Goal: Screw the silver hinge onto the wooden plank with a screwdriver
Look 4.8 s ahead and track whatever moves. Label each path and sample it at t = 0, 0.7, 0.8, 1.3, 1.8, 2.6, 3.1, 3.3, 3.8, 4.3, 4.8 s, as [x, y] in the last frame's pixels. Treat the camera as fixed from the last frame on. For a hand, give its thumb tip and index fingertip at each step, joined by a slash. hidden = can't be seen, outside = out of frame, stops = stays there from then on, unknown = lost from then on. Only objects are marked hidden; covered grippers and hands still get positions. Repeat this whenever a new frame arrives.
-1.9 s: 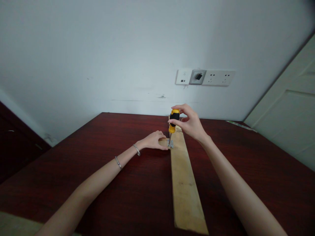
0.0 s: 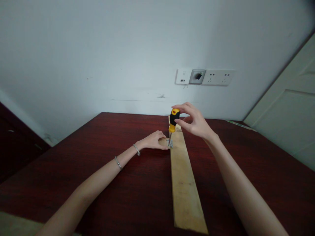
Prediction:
yellow and black screwdriver: [172, 126] [173, 125] [173, 125] [173, 125] [172, 126] [172, 126] [171, 126] [171, 126] [173, 123] [180, 118] [180, 118]
left hand: [167, 150]/[167, 141] [168, 150]/[167, 141] [168, 150]/[167, 141] [168, 150]/[167, 141] [167, 150]/[168, 140] [167, 150]/[169, 142] [166, 149]/[169, 143] [167, 149]/[169, 143] [167, 149]/[168, 143] [168, 150]/[164, 139] [167, 151]/[168, 134]
right hand: [176, 121]/[172, 109] [171, 121]/[173, 109] [170, 121]/[173, 109] [170, 121]/[172, 109] [169, 121]/[169, 109] [169, 119]/[167, 111] [171, 120]/[167, 109] [168, 121]/[168, 108] [171, 118]/[172, 104] [181, 111]/[184, 97] [180, 111]/[183, 97]

